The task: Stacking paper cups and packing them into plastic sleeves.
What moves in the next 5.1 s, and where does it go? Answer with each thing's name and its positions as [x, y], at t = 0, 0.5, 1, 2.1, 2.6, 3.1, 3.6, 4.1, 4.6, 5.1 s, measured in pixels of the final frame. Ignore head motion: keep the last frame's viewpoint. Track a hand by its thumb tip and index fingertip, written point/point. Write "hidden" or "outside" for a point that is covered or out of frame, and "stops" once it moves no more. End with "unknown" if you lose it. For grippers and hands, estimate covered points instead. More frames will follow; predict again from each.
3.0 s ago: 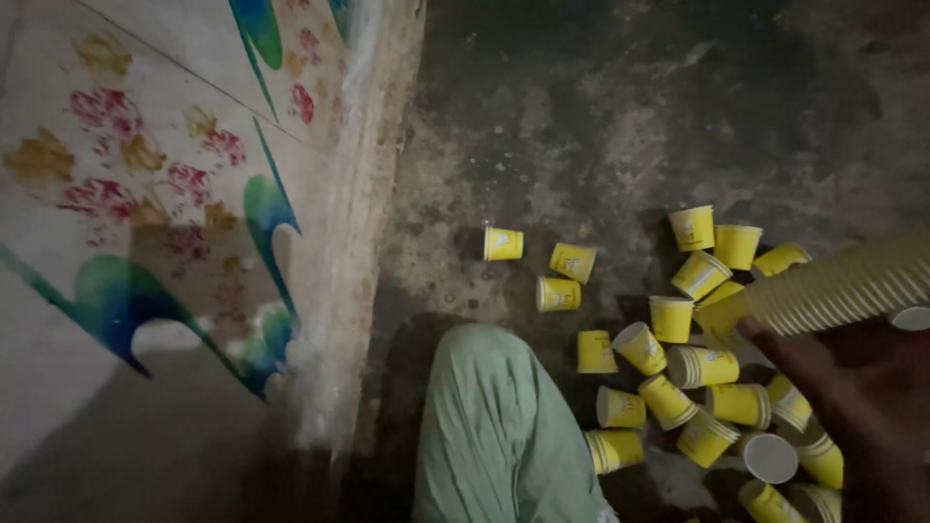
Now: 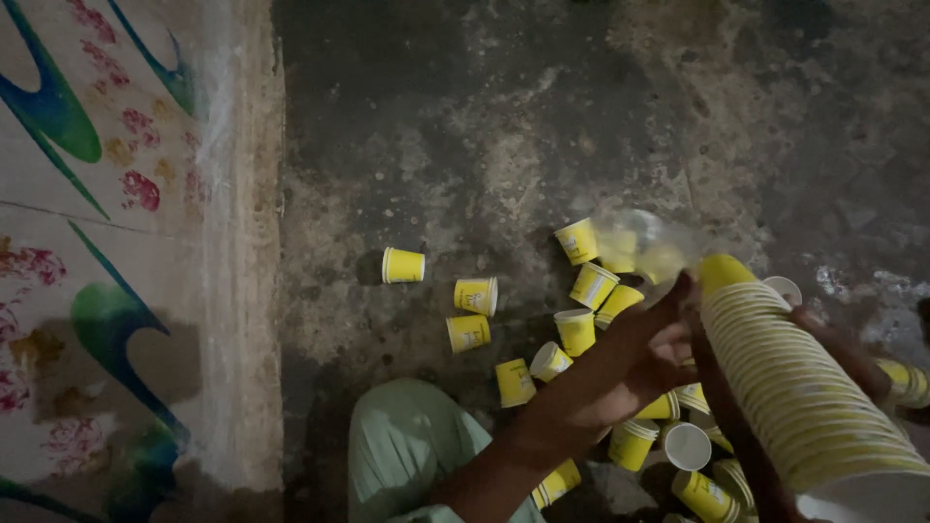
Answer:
tall stack of yellow paper cups: hidden hidden [806, 339] [795, 283] [803, 296] [780, 315] [738, 294] [625, 261] [701, 312] [711, 301]
clear plastic sleeve: [647, 250] [624, 251] [576, 282] [621, 352] [669, 319] [721, 362] [692, 328] [703, 302] hidden hidden
left hand: [674, 283]/[701, 286] [654, 291]/[724, 291] [685, 332]/[719, 307] [664, 288]/[656, 246] [675, 326]/[691, 272] [680, 362]/[704, 276] [695, 362]/[710, 262] [671, 325]/[654, 249] [695, 359]/[711, 260] [694, 352]/[710, 252]

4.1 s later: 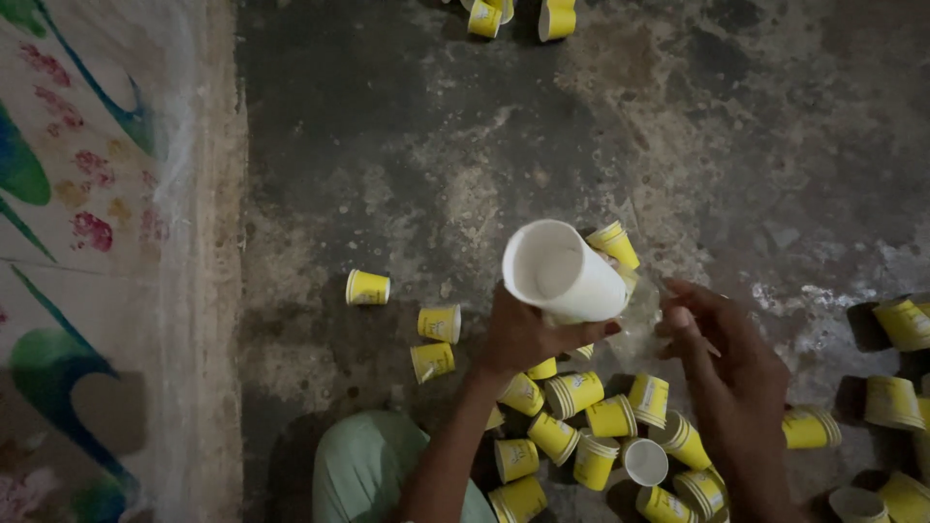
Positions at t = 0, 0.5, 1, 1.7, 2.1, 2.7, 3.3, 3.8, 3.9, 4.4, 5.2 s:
tall stack of yellow paper cups: [570, 279] [637, 321] [643, 310] [609, 324] [593, 325] [603, 339] [615, 323] [610, 322] [610, 319] [626, 302] [646, 275]
clear plastic sleeve: [639, 312] hidden hidden [665, 267] [674, 253] [659, 271] [695, 212] [634, 226] [628, 232] [618, 232] [610, 212]
left hand: [613, 334]/[594, 267] [635, 364]/[641, 274] [634, 357]/[639, 267] [627, 336]/[630, 259] [628, 315]/[601, 261] [619, 324]/[603, 276] [642, 350]/[620, 253] [613, 315]/[598, 244] [610, 315]/[592, 248] [598, 323]/[613, 270] [627, 304]/[614, 268]
right hand: [678, 317]/[677, 291] [660, 336]/[678, 303] [659, 344]/[658, 317] [657, 317]/[654, 282] [637, 322]/[689, 263] [676, 316]/[682, 305] [619, 345]/[680, 286] [647, 310]/[644, 284] [653, 306]/[635, 285] [621, 318]/[634, 284] [625, 326]/[671, 265]

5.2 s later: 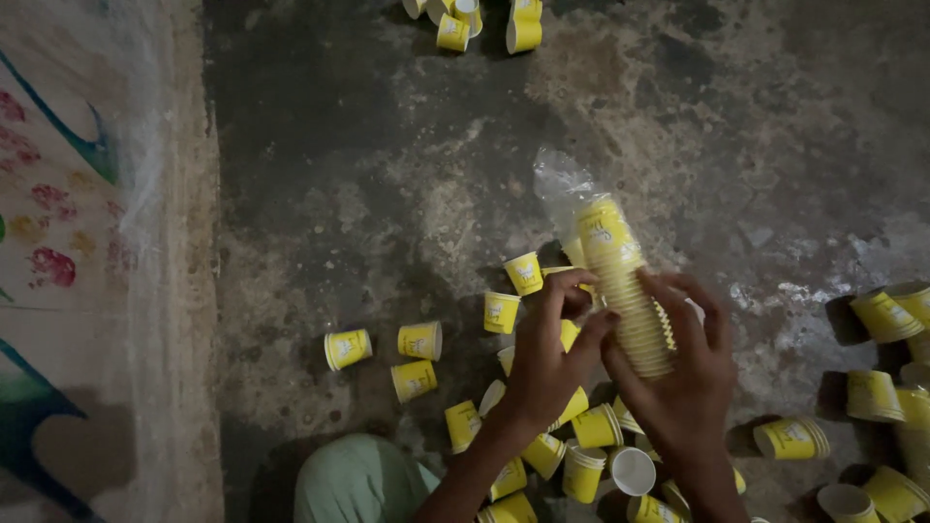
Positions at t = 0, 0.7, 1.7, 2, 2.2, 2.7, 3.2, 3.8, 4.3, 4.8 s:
tall stack of yellow paper cups: [626, 286] [641, 281] [647, 274] [611, 286] [609, 290] [603, 279] [589, 270] [669, 245] [683, 261] [684, 263]
clear plastic sleeve: [589, 225] [620, 240] [629, 251] [585, 268] [582, 270] [583, 263] [585, 263] [669, 248] [683, 271] [684, 267]
left hand: [609, 316]/[595, 280] [619, 323]/[613, 303] [619, 332]/[619, 300] [592, 304]/[600, 297] [585, 304]/[595, 299] [598, 314]/[612, 322] [585, 303]/[591, 292] [651, 371]/[669, 355] [696, 414]/[698, 395] [668, 382]/[696, 350]
right hand: [609, 338]/[650, 276] [624, 328]/[676, 278] [634, 323]/[678, 288] [625, 349]/[646, 289] [636, 362]/[644, 289] [627, 358]/[639, 290] [599, 362]/[628, 297] [661, 336]/[690, 291] [719, 312]/[732, 317] [714, 322]/[732, 313]

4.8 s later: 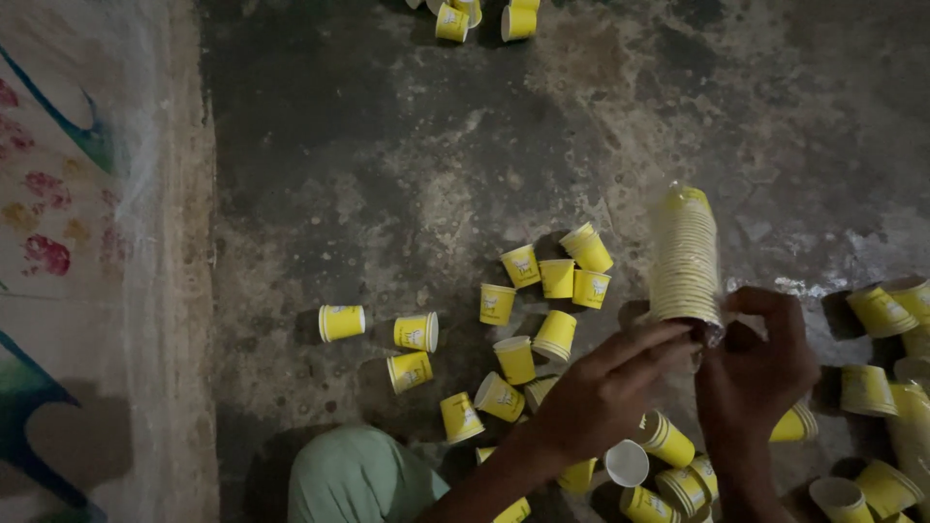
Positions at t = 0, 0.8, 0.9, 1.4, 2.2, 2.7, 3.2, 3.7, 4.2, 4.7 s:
tall stack of yellow paper cups: [686, 259] [588, 253] [575, 249] [608, 269] [594, 246] [607, 252] [638, 264] [594, 280] [555, 277] [550, 279]
clear plastic sleeve: [686, 263] [585, 258] [572, 252] [605, 272] [594, 249] [607, 255] [638, 264] [594, 280] [555, 277] [550, 279]
left hand: [668, 380]/[697, 349] [564, 317]/[595, 250] [553, 310]/[584, 249] [610, 324]/[620, 263] [568, 306]/[607, 260] [599, 311]/[622, 258] [628, 352]/[645, 297] [594, 306]/[574, 260] [556, 287]/[570, 275] [568, 290]/[587, 284]
right hand: [715, 319]/[734, 311] [582, 367]/[591, 310] [565, 383]/[579, 315] [609, 350]/[608, 328] [609, 357]/[614, 328] [612, 349]/[635, 330] [644, 352]/[696, 313] [619, 358]/[631, 320] [594, 384]/[594, 351] [597, 359]/[606, 345]

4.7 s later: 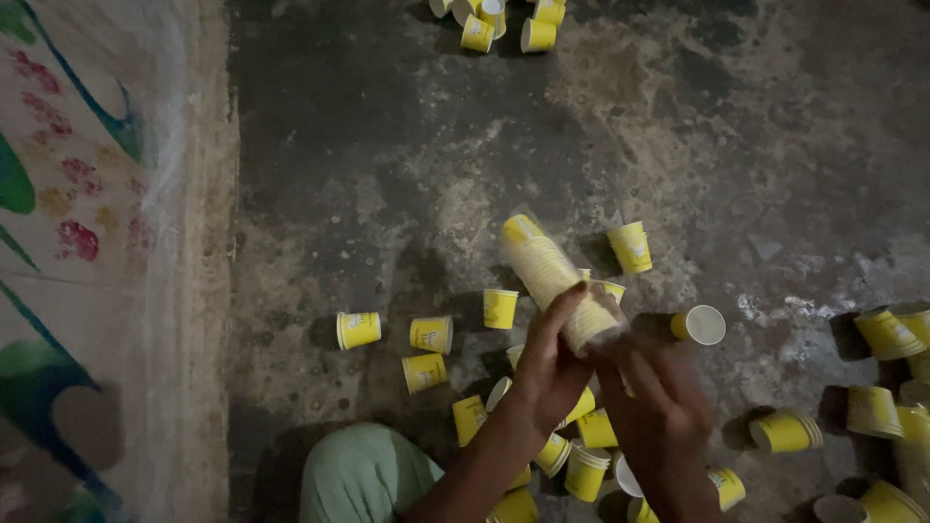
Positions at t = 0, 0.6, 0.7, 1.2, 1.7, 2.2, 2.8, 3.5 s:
tall stack of yellow paper cups: [559, 282] [574, 289] [571, 288] [553, 283] [568, 288] [539, 280] [546, 274] [555, 266]
clear plastic sleeve: [559, 282] [574, 289] [571, 288] [553, 283] [568, 288] [539, 280] [546, 274] [555, 266]
left hand: [577, 292]/[595, 288] [587, 292]/[612, 299] [584, 291]/[611, 298] [574, 285]/[600, 292] [602, 306]/[610, 296] [605, 339]/[579, 280] [599, 332]/[600, 301] [598, 327]/[606, 306]
right hand: [603, 361]/[613, 347] [626, 374]/[628, 349] [624, 380]/[625, 354] [601, 361]/[605, 334] [610, 356]/[625, 345] [615, 370]/[613, 345] [633, 366]/[629, 338] [622, 378]/[631, 325]

